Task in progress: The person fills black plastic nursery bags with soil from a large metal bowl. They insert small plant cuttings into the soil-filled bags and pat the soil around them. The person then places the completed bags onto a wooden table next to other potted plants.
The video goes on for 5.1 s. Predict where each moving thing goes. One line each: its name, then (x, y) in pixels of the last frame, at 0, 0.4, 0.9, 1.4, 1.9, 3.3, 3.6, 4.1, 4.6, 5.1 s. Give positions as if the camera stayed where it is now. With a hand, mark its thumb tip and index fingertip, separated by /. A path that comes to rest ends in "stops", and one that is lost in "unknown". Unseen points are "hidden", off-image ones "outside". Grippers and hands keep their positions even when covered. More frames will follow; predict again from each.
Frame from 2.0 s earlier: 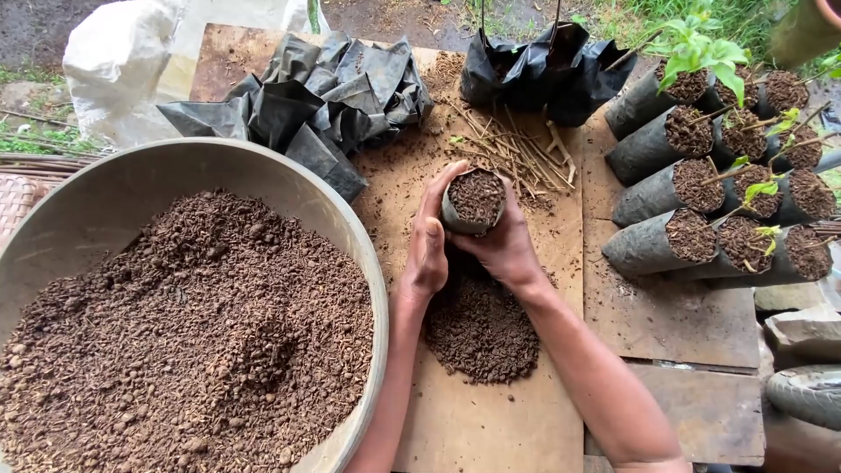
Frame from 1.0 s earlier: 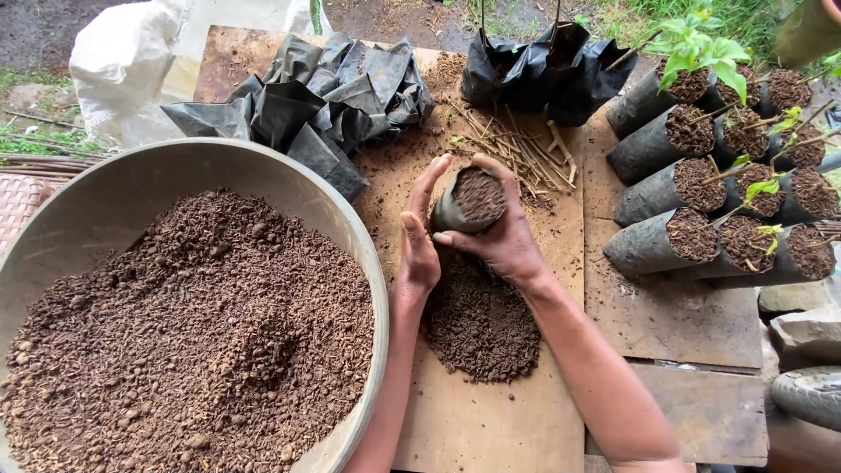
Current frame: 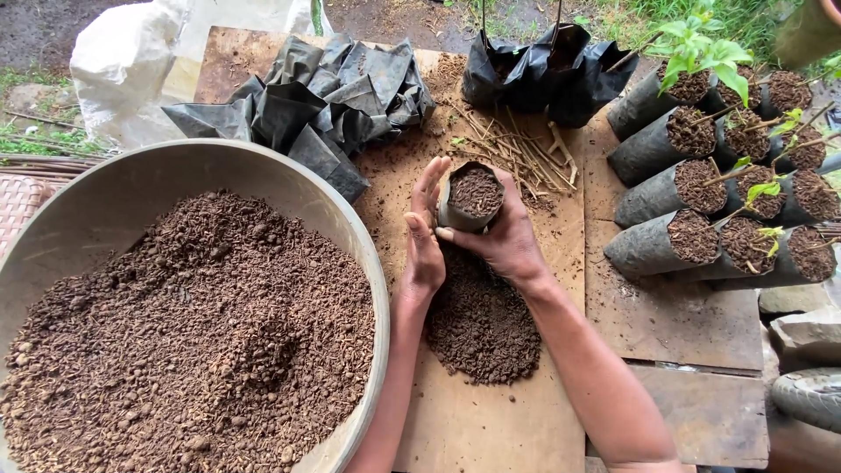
soil-filled black nursery bag: (470, 197) (475, 198) (470, 201) (469, 203) (473, 199) (477, 201) (472, 205) (478, 200) (474, 220) (475, 210)
left hand: (404, 217)/(436, 157) (402, 218)/(441, 157) (400, 217)/(443, 159) (396, 216)/(441, 160) (392, 216)/(441, 161) (386, 212)/(436, 157) (384, 211)/(433, 158) (387, 210)/(438, 160) (400, 207)/(457, 162) (401, 215)/(461, 169)
right hand: (437, 239)/(471, 171) (438, 233)/(482, 160) (438, 233)/(482, 145) (435, 242)/(461, 174) (435, 236)/(473, 154) (444, 238)/(474, 168) (439, 248)/(463, 174) (444, 238)/(486, 153) (440, 261)/(469, 180) (446, 255)/(471, 185)

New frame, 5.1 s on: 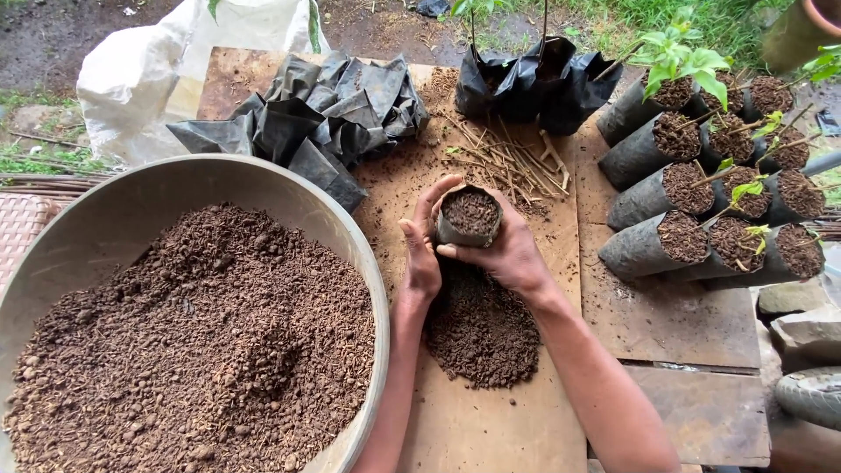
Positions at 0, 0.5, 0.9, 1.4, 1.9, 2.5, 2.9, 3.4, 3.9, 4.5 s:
left hand: (396, 223)/(454, 178) (400, 225)/(456, 179) (442, 238)/(458, 177) (417, 230)/(459, 184) (418, 220)/(463, 181) (418, 219)/(468, 181) (413, 221)/(469, 181) (418, 224)/(462, 187) (416, 218)/(472, 180) (403, 224)/(459, 178)
right hand: (441, 261)/(464, 193) (443, 257)/(484, 174) (468, 320)/(456, 291) (507, 327)/(475, 312) (498, 256)/(491, 235) (489, 212)/(479, 179) (521, 257)/(518, 209) (511, 342)/(467, 307) (503, 298)/(490, 281) (484, 218)/(468, 197)

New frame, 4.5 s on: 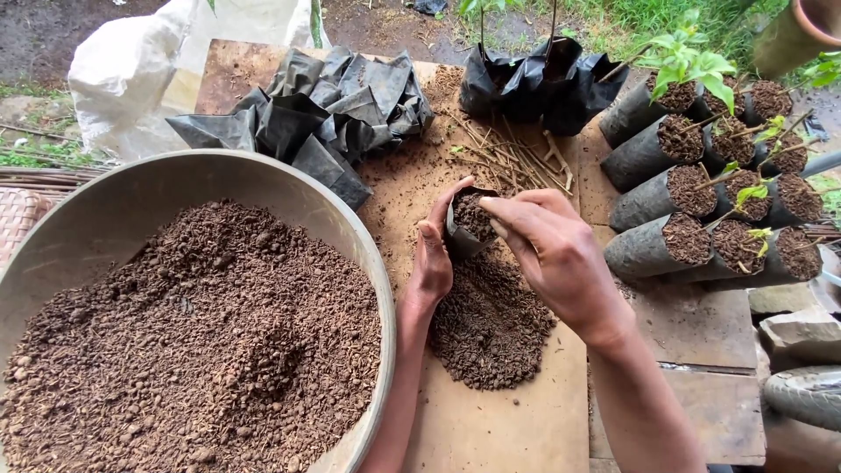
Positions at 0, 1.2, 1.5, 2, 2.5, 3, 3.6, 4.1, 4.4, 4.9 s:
left hand: (413, 224)/(468, 178) (414, 224)/(465, 181) (422, 223)/(470, 185) (415, 223)/(477, 181) (417, 219)/(474, 183) (427, 222)/(476, 176) (496, 246)/(460, 181) (502, 261)/(465, 182) (503, 266)/(461, 184) (413, 223)/(480, 178)
right hand: (498, 219)/(481, 197) (490, 344)/(473, 305) (523, 346)/(484, 317) (517, 283)/(508, 264) (493, 217)/(480, 193) (471, 275)/(493, 195) (470, 275)/(479, 210) (454, 252)/(474, 192) (444, 253)/(471, 197) (478, 318)/(461, 290)

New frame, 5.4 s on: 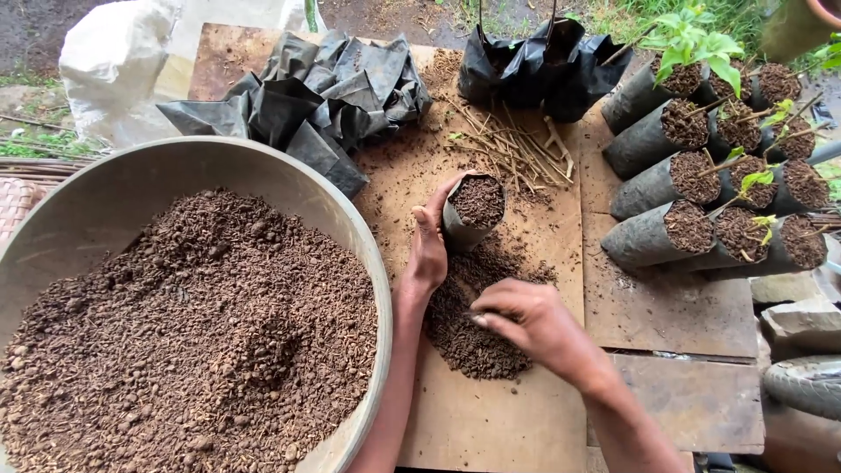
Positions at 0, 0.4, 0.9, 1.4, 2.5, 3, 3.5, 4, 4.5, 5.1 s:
forked woody plant cutting: (559, 145) (559, 145) (559, 145) (559, 145) (559, 145) (559, 145) (553, 130) (559, 108) (561, 148) (508, 160)
left hand: (411, 211)/(473, 172) (418, 215)/(475, 174) (418, 213)/(476, 175) (433, 212)/(478, 174) (431, 205)/(473, 173) (433, 205)/(466, 177) (428, 208)/(464, 179) (432, 210)/(463, 179) (440, 212)/(478, 175) (433, 204)/(470, 169)
right hand: (482, 318)/(467, 307) (499, 194)/(482, 183) (489, 201)/(475, 181) (506, 201)/(491, 177) (450, 238)/(470, 205) (481, 234)/(481, 198) (553, 140)/(565, 139) (573, 118)/(574, 102) (557, 173)/(552, 151) (492, 184)/(501, 162)

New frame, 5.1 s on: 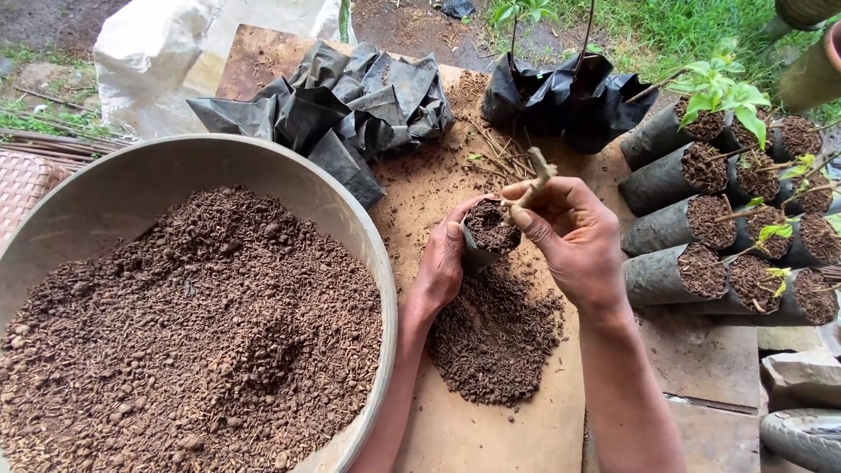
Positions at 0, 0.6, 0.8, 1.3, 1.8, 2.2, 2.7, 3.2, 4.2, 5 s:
forked woody plant cutting: (531, 188) (517, 204) (518, 211) (508, 209) stops
left hand: (450, 223)/(489, 192) (451, 230)/(488, 202) (452, 227)/(491, 198) (455, 224)/(494, 194) (454, 224)/(491, 195) (457, 227)/(499, 198) (455, 224)/(493, 197) (459, 229)/(499, 202) (437, 223)/(474, 200) (452, 235)/(484, 197)
right hand: (512, 210)/(523, 189) (498, 215)/(508, 206) (500, 218)/(510, 213) (496, 219)/(502, 215) (496, 225)/(496, 215) (499, 220)/(501, 212) (498, 223)/(504, 222) (500, 229)/(509, 201) (492, 338)/(473, 323) (510, 319)/(504, 297)

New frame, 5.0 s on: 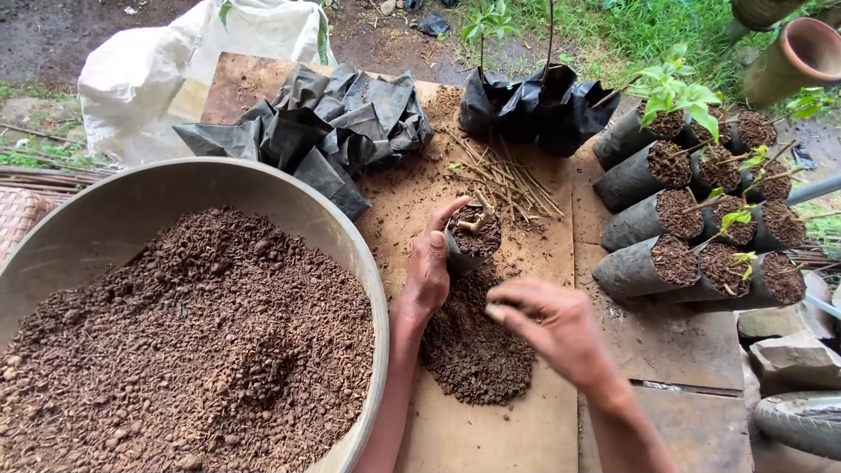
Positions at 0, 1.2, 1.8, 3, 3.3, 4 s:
left hand: (434, 239)/(464, 202) (467, 226)/(470, 196) (469, 241)/(469, 201) (414, 231)/(467, 206) stops
right hand: (495, 316)/(488, 295) (506, 220)/(503, 200) (531, 220)/(516, 193) (497, 207)/(494, 191) (501, 210)/(496, 193) (481, 312)/(479, 291)

